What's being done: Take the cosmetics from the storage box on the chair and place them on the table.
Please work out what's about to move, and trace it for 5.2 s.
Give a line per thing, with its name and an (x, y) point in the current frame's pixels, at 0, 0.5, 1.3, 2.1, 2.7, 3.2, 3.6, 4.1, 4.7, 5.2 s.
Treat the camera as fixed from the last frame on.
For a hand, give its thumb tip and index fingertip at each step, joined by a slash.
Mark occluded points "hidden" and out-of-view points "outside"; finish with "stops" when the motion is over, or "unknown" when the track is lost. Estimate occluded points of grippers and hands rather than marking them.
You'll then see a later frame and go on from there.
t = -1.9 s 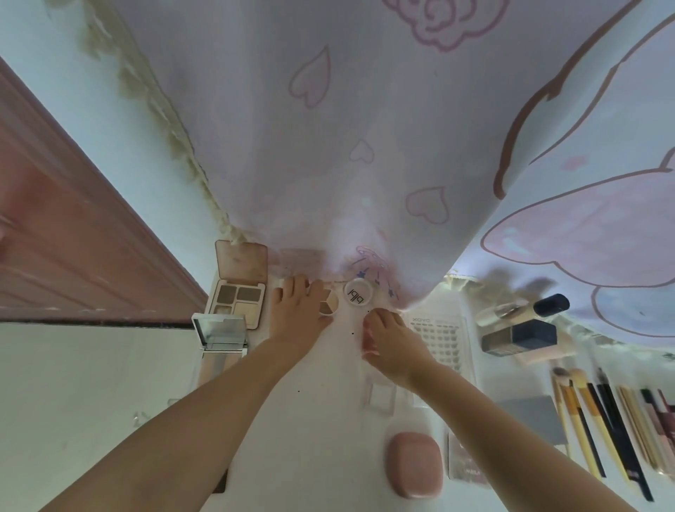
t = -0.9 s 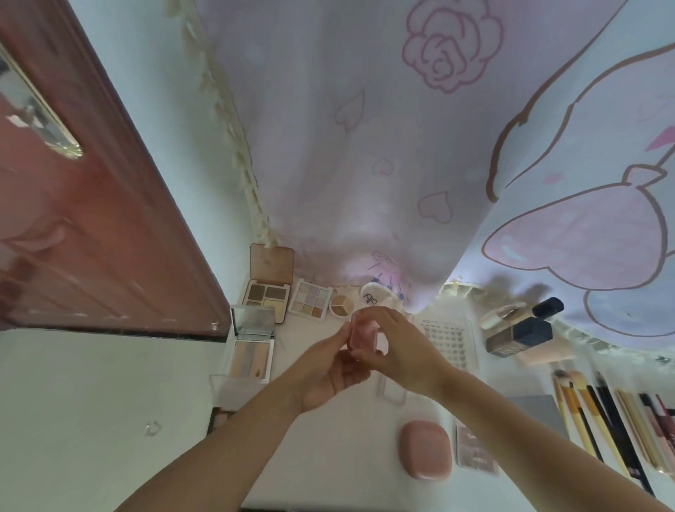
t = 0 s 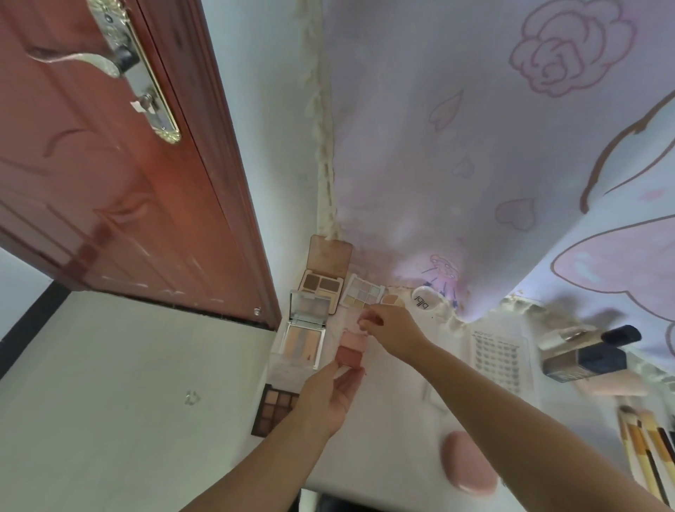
small clear white-pan compact: (435, 396) (435, 396) (414, 380) (385, 352) (388, 353) (396, 352) (387, 350) (385, 371) (373, 352) (373, 353)
left hand: (345, 361)/(351, 359) (343, 366)/(346, 358) (413, 374)/(429, 388) (378, 355)/(402, 371) (384, 351)/(406, 353) (389, 354)/(399, 354) (382, 337)/(397, 342) (381, 360)/(398, 370) (365, 371)/(371, 366) (374, 377)/(379, 375)
right hand: (363, 321)/(360, 326) (367, 321)/(365, 312) (411, 393)/(416, 379) (380, 367)/(381, 338) (392, 373)/(386, 335) (386, 367)/(394, 346) (390, 367)/(396, 347) (407, 344)/(403, 354) (391, 335)/(388, 329) (407, 348)/(405, 339)

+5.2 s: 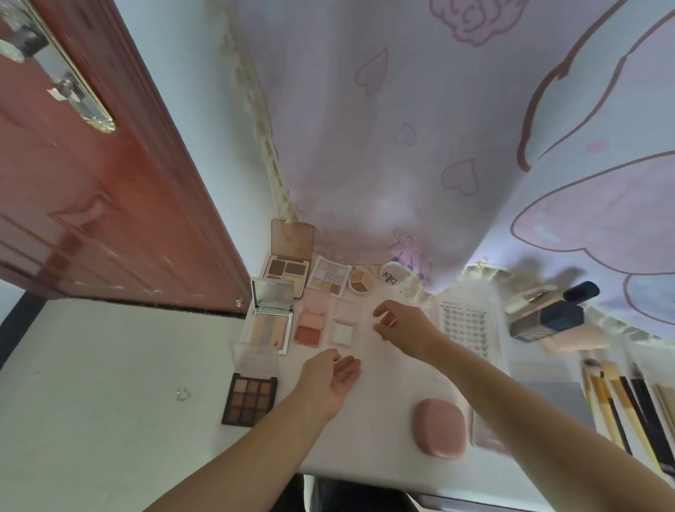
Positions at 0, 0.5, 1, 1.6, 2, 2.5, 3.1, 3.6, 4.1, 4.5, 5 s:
rounded pink powder compact: (439, 428) (427, 429) (369, 376) (304, 396) stops
clear four-pan reddish eyeshadow palette: (486, 434) (486, 434) (486, 434) (487, 431) (488, 430) (489, 428) (451, 419) (381, 393) (390, 349) (379, 346) (376, 343)
left hand: (344, 356)/(347, 354) (415, 427)/(434, 426) (360, 353)/(394, 370) (293, 393)/(310, 404) (302, 411)/(305, 409) (437, 432)/(445, 437) (452, 400)/(463, 422) (377, 369)/(398, 384) (378, 354)/(391, 358) (368, 356)/(371, 358) (432, 355)/(431, 347)
right hand: (375, 325)/(374, 316) (430, 453)/(420, 408) (372, 387)/(374, 353) (317, 338)/(313, 343) (310, 343)/(305, 340) (487, 421)/(477, 404) (438, 439)/(442, 414) (389, 380)/(390, 371) (410, 318)/(403, 319) (395, 317)/(392, 300) (489, 322)/(477, 313)

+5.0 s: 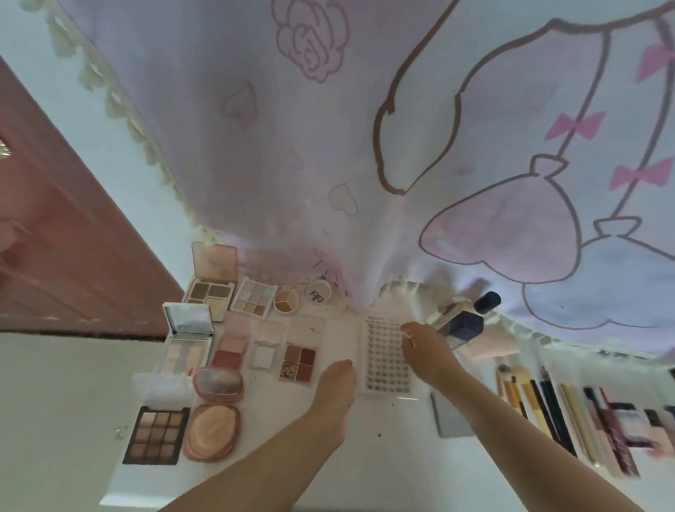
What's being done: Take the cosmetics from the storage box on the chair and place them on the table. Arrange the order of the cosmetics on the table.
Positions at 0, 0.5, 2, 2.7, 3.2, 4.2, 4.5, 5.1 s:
clear false eyelash box: (387, 356) (390, 342) (288, 436) (277, 425) stops
gray rectangular mirrored powder compact: (450, 418) (450, 418) (450, 418) (450, 418) (459, 419) (399, 388) (395, 398) (381, 384)
left hand: (349, 371)/(352, 363) (422, 354)/(371, 334) (227, 437)/(238, 417) (347, 433)/(357, 402) (445, 416)/(457, 414) (401, 383)/(394, 351) (400, 398)/(391, 356) (385, 379)/(376, 340)
right hand: (407, 335)/(399, 327) (404, 343)/(390, 348) (323, 434)/(314, 424) (410, 421)/(402, 409) (460, 424)/(453, 400) (389, 391)/(392, 371) (387, 404)/(386, 374) (373, 389)/(371, 363)

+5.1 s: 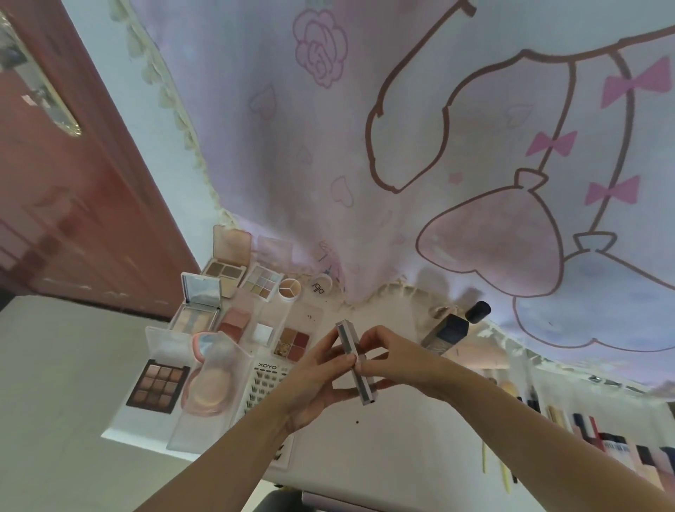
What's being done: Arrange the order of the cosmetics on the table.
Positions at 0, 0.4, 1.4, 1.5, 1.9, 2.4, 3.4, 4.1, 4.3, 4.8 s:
gray rectangular mirrored powder compact: (356, 362) (360, 351) (356, 318) (355, 314) (354, 309) stops
square pump foundation bottle: (437, 341) (437, 341) (437, 341) (437, 341) (437, 341) (437, 344) (370, 370) (330, 325) stops
square black cap: (454, 328) (454, 328) (454, 328) (454, 328) (454, 328) (448, 331) (434, 339) (363, 336) (352, 334) (352, 332)
left hand: (359, 357)/(359, 325) (354, 334)/(355, 306) (344, 327)/(340, 320) (344, 323)/(339, 315) (343, 320)/(340, 318) (444, 355)/(440, 337) (382, 389)/(369, 374) (339, 332)/(329, 323) (341, 326)/(328, 319) (421, 331)/(423, 308)
right hand: (348, 366)/(351, 346) (354, 347)/(356, 329) (358, 281)/(354, 284) (356, 278)/(353, 280) (379, 272)/(376, 276) (439, 335)/(433, 312) (417, 337)/(419, 342) (361, 344)/(367, 331) (354, 341)/(356, 329) (442, 312)/(434, 300)

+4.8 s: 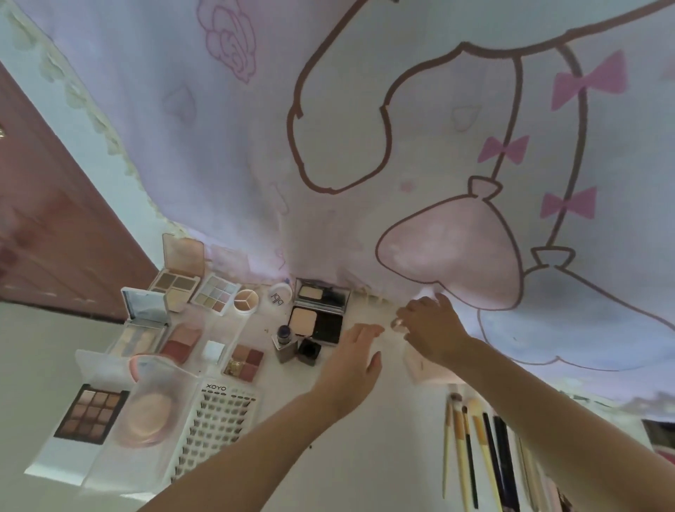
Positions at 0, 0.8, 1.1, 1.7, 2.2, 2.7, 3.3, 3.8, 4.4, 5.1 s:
white oval cosmetic bottle: (392, 342) (375, 363) (365, 380) (377, 351) (359, 332) (368, 301) (364, 307) stops
shiny rose-gold cap: (402, 321) (395, 357) (388, 355) (399, 329) (403, 302) (393, 307) (384, 312) stops
beige foundation bottle: (428, 335) (428, 335) (428, 335) (428, 335) (428, 335) (428, 335) (423, 332) (417, 328) (374, 316) (366, 320)
round black cap with applicator wand: (443, 324) (443, 324) (443, 324) (443, 324) (443, 324) (443, 324) (443, 321) (455, 312) (421, 308) (439, 304)
left hand: (378, 349)/(383, 324) (388, 368)/(378, 344) (381, 379)/(380, 375) (387, 347)/(387, 344) (364, 331)/(362, 330) (366, 303)/(357, 295) (419, 343)/(418, 318) (433, 348)/(424, 320) (397, 327)/(381, 316) (391, 332)/(376, 327)
right hand: (406, 325)/(399, 312) (379, 341)/(389, 360) (385, 374)/(371, 352) (383, 313)/(377, 319) (395, 287)/(397, 284) (385, 312)/(386, 306) (430, 314)/(442, 317) (437, 302)/(442, 311) (411, 304)/(410, 303) (422, 301)/(420, 301)

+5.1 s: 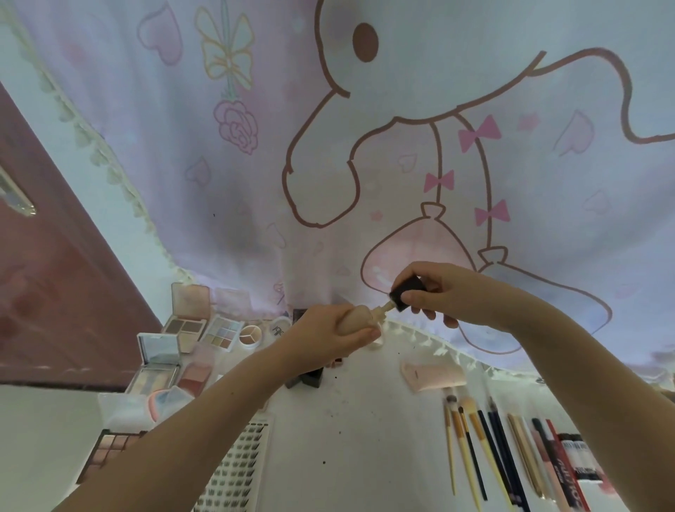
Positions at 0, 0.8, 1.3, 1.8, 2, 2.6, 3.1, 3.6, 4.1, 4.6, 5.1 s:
beige foundation bottle: (356, 322) (356, 328) (356, 332) (354, 334) (359, 369) (360, 351) stops
round black cap with applicator wand: (407, 292) (426, 287) (428, 290) (443, 297) (425, 360) (380, 349) stops
pale pink cosmetic tube: (427, 376) (427, 376) (427, 376) (427, 376) (427, 376) (427, 376) (425, 375) (439, 379) (397, 422) (412, 374) (402, 365)
pale pink tube cap: (458, 374) (458, 374) (458, 374) (458, 374) (458, 374) (458, 374) (453, 374) (446, 375) (438, 376) (447, 368) (444, 358)
left hand: (377, 327)/(365, 327) (376, 335)/(368, 328) (377, 341)/(370, 334) (369, 349)/(363, 346) (371, 374)/(362, 361) (367, 348)/(353, 344) (369, 379)/(357, 363) (427, 391)/(426, 352) (416, 389)/(415, 418) (415, 366)/(407, 362) (402, 389)/(389, 374)
right hand: (397, 297)/(395, 297) (416, 285)/(415, 294) (416, 287)/(417, 296) (446, 298)/(432, 303) (426, 365)/(408, 352) (378, 353)/(378, 346) (444, 370)/(436, 358) (425, 365)/(426, 372) (428, 375)/(425, 375) (437, 365)/(442, 363) (448, 369)/(447, 361)

